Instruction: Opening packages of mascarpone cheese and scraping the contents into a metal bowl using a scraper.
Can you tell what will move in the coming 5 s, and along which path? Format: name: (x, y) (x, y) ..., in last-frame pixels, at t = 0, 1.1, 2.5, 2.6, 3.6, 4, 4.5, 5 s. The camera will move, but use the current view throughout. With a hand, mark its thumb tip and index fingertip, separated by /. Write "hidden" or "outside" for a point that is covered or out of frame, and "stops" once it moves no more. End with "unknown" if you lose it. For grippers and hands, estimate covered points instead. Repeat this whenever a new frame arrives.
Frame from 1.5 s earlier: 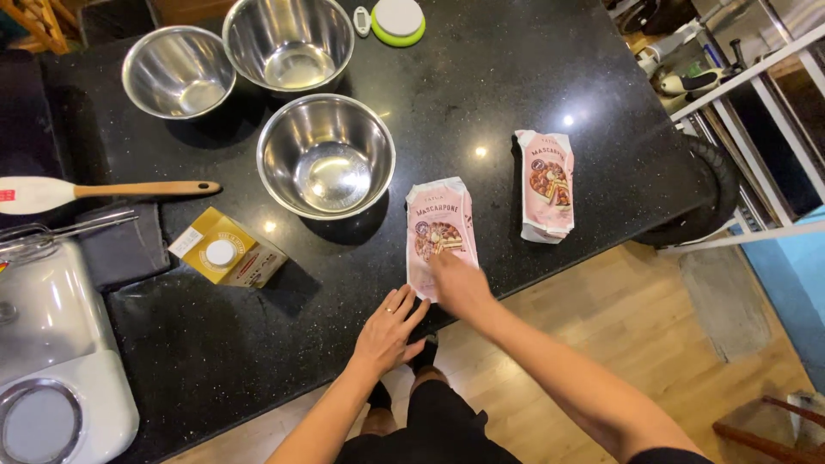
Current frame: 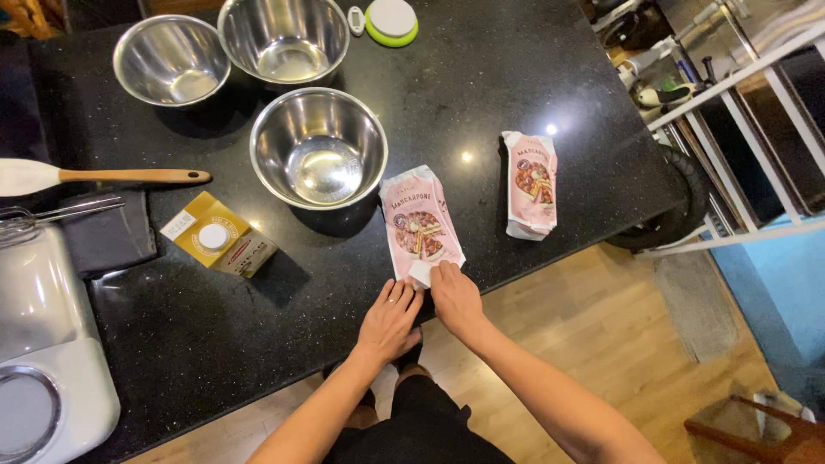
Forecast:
flattened pink mascarpone pouch: (420, 226) (409, 227) (417, 229) (416, 229) (404, 225) (391, 232) stops
white plastic scraper: (423, 272) (426, 256) (385, 242) (389, 244) (437, 266) (444, 293) (389, 275) (390, 283)
left hand: (415, 329)/(421, 289) (414, 307)/(430, 281) (401, 319)/(417, 293) (401, 319)/(417, 293) (406, 314)/(417, 285) (409, 330)/(412, 283) (410, 319)/(420, 291) (413, 318)/(414, 297)
right hand: (438, 284)/(439, 281) (442, 261)/(443, 260) (402, 245)/(396, 235) (407, 252)/(403, 242) (456, 279)/(455, 275) (462, 313)/(457, 300) (400, 272)/(399, 269) (403, 283)/(404, 274)

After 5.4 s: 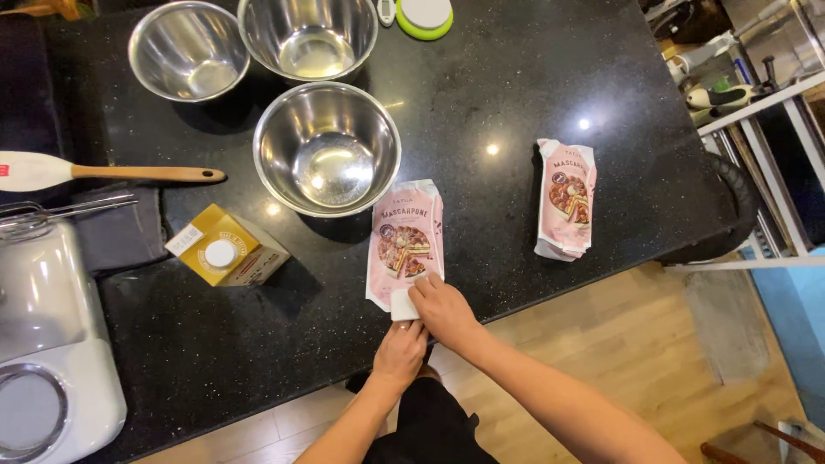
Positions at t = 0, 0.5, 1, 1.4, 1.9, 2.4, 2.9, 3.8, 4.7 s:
flattened pink mascarpone pouch: (406, 244) (406, 243) (398, 248) (401, 260) (438, 253) stops
white plastic scraper: (405, 304) (401, 299) (393, 274) (483, 295) (473, 276) (431, 267) (439, 240) (424, 255) (419, 284)
left hand: (424, 337)/(427, 320) (422, 340)/(428, 318) (422, 341)/(428, 316) (416, 344)/(425, 305) (424, 362)/(443, 307) (415, 336)/(444, 304) (427, 336)/(441, 302) (425, 340)/(438, 305) (415, 363)/(425, 309)
right hand: (416, 302)/(417, 296) (410, 296)/(410, 290) (410, 275)/(409, 265) (498, 320)/(491, 301) (469, 298)/(473, 279) (453, 271)/(445, 262) (457, 247)/(458, 241) (439, 255)/(441, 245) (439, 290)/(437, 282)

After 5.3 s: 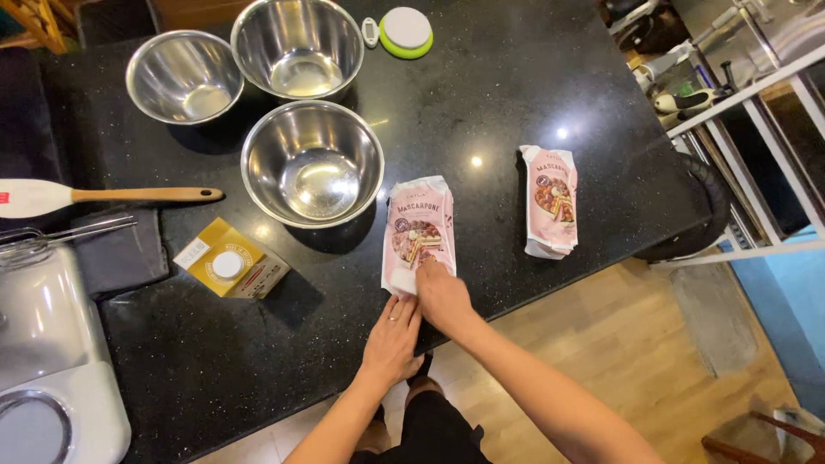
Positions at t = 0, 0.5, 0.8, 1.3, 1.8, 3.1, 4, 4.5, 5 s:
flattened pink mascarpone pouch: (419, 235) (419, 241) (417, 246) (415, 246) (417, 245) (417, 246) (422, 235) (420, 242) (431, 222)
white plastic scraper: (405, 278) (430, 267) (409, 300) (402, 246) (407, 246) (394, 259) (402, 272) (411, 247) (509, 192)
left hand: (423, 356)/(419, 303) (423, 354)/(414, 300) (424, 346)/(423, 314) (420, 355)/(424, 302) (422, 353)/(426, 303) (423, 354)/(428, 304) (427, 352)/(431, 300) (428, 360)/(430, 300) (440, 324)/(419, 289)
right hand: (424, 286)/(423, 275) (452, 285)/(449, 271) (427, 306)/(424, 297) (419, 243)/(419, 235) (421, 244)/(421, 232) (410, 259)/(399, 240) (422, 268)/(418, 257) (420, 259)/(419, 241) (448, 159)/(463, 131)

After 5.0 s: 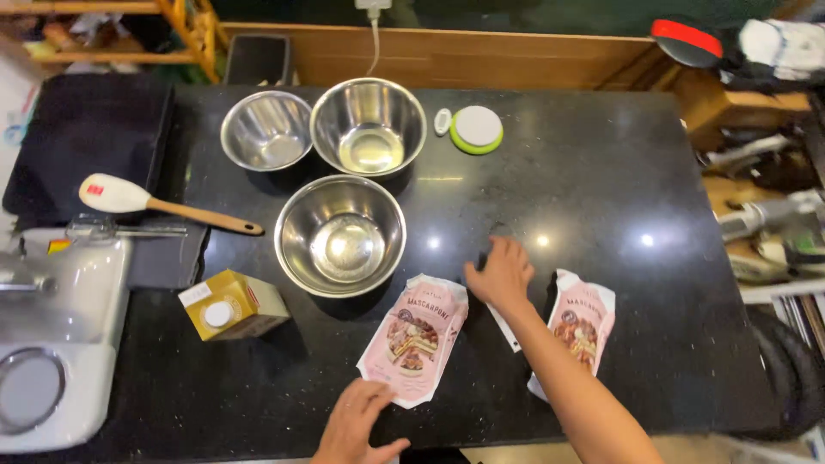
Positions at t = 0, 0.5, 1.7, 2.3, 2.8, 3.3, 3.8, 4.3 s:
flattened pink mascarpone pouch: (414, 340) (433, 343) (469, 357) (469, 357) (455, 349) (478, 358) (541, 428) (403, 412)
green and white kitchen scale: (474, 129) (472, 132) (415, 246) (351, 342) stops
wide stainless steel bowl: (339, 236) (339, 236) (352, 293) (330, 292) (336, 285) (341, 295) stops
left hand: (403, 440)/(393, 396) (412, 397)/(388, 370) (315, 352)/(309, 370) (293, 341)/(288, 358) (286, 327)/(290, 339) (445, 400)/(439, 389) (458, 328)/(446, 333) (284, 325)/(289, 371)
right hand: (470, 264)/(495, 239) (456, 137)/(495, 114) (408, 267)/(412, 233) (408, 322)/(405, 302) (460, 344)/(475, 327) (456, 314)/(465, 312) (509, 310)/(536, 298) (361, 410)/(367, 382)

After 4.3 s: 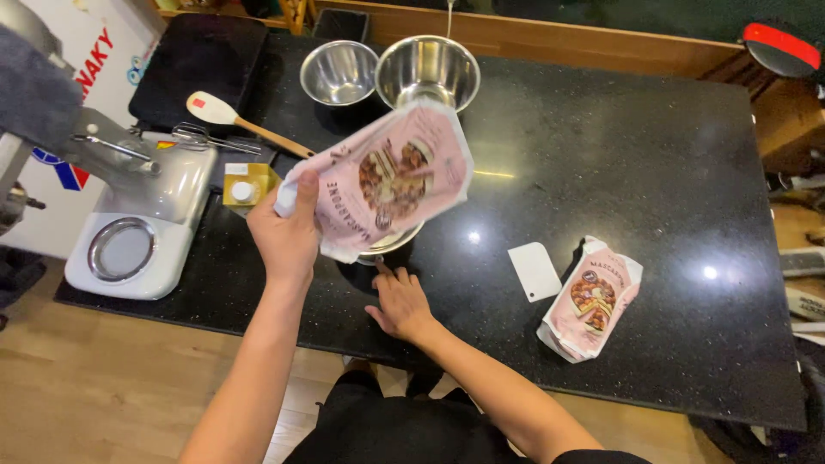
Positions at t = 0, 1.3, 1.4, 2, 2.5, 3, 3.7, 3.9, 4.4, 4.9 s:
flattened pink mascarpone pouch: (380, 180) (416, 215) (410, 206) (387, 154) (383, 138) (368, 132) (336, 106) (330, 100) (335, 102) (341, 104)
left hand: (314, 167)/(311, 210) (376, 184)/(394, 213) (368, 168)/(387, 199) (373, 122)/(376, 153) (366, 119)/(374, 165) (361, 119)/(366, 147) (305, 84)/(339, 133) (289, 81)/(334, 123) (299, 72)/(335, 110) (309, 76)/(350, 122)
right hand: (368, 310)/(377, 287) (415, 184)/(430, 214) (381, 207)/(402, 218) (355, 169)/(371, 159) (378, 102)/(397, 107) (356, 135)/(372, 145) (369, 101)/(404, 111) (350, 108)/(384, 116) (367, 105)/(395, 118) (385, 94)/(399, 99)

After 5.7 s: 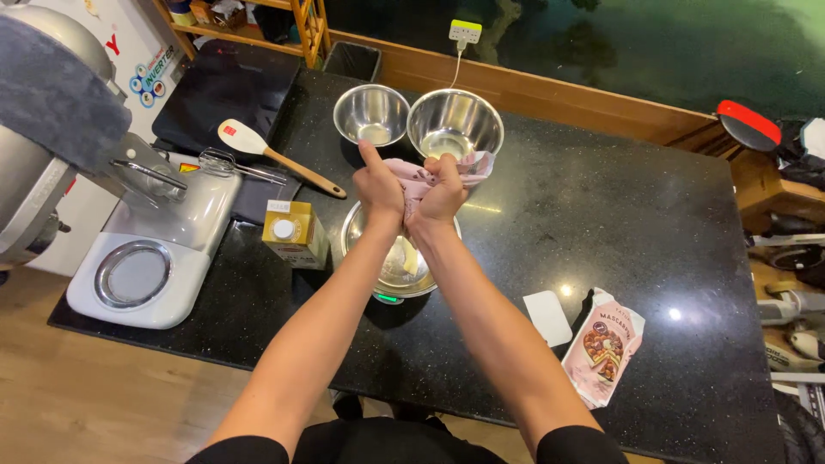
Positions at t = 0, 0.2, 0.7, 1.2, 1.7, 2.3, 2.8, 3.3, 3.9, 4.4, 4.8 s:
flattened pink mascarpone pouch: (423, 180) (423, 180) (446, 193) (473, 246) (452, 271) (444, 312) (448, 296) (466, 295) (469, 339) (494, 333) (458, 328)
left hand: (369, 138)/(406, 170) (372, 136)/(409, 173) (379, 134)/(400, 183) (480, 164)/(451, 207) (447, 242)/(435, 236) (450, 266)/(447, 264) (419, 245)/(423, 271) (418, 243)/(444, 253) (479, 305)/(477, 312) (490, 308)/(490, 305) (445, 271)/(445, 290)
right hand: (433, 166)/(447, 178) (418, 168)/(436, 178) (432, 180)/(478, 178) (455, 252)/(477, 244) (448, 247)/(455, 245) (446, 259)/(458, 239) (418, 241)/(425, 241) (424, 244)/(435, 236) (530, 295)/(544, 288) (519, 290)/(520, 277) (452, 274)/(456, 271)

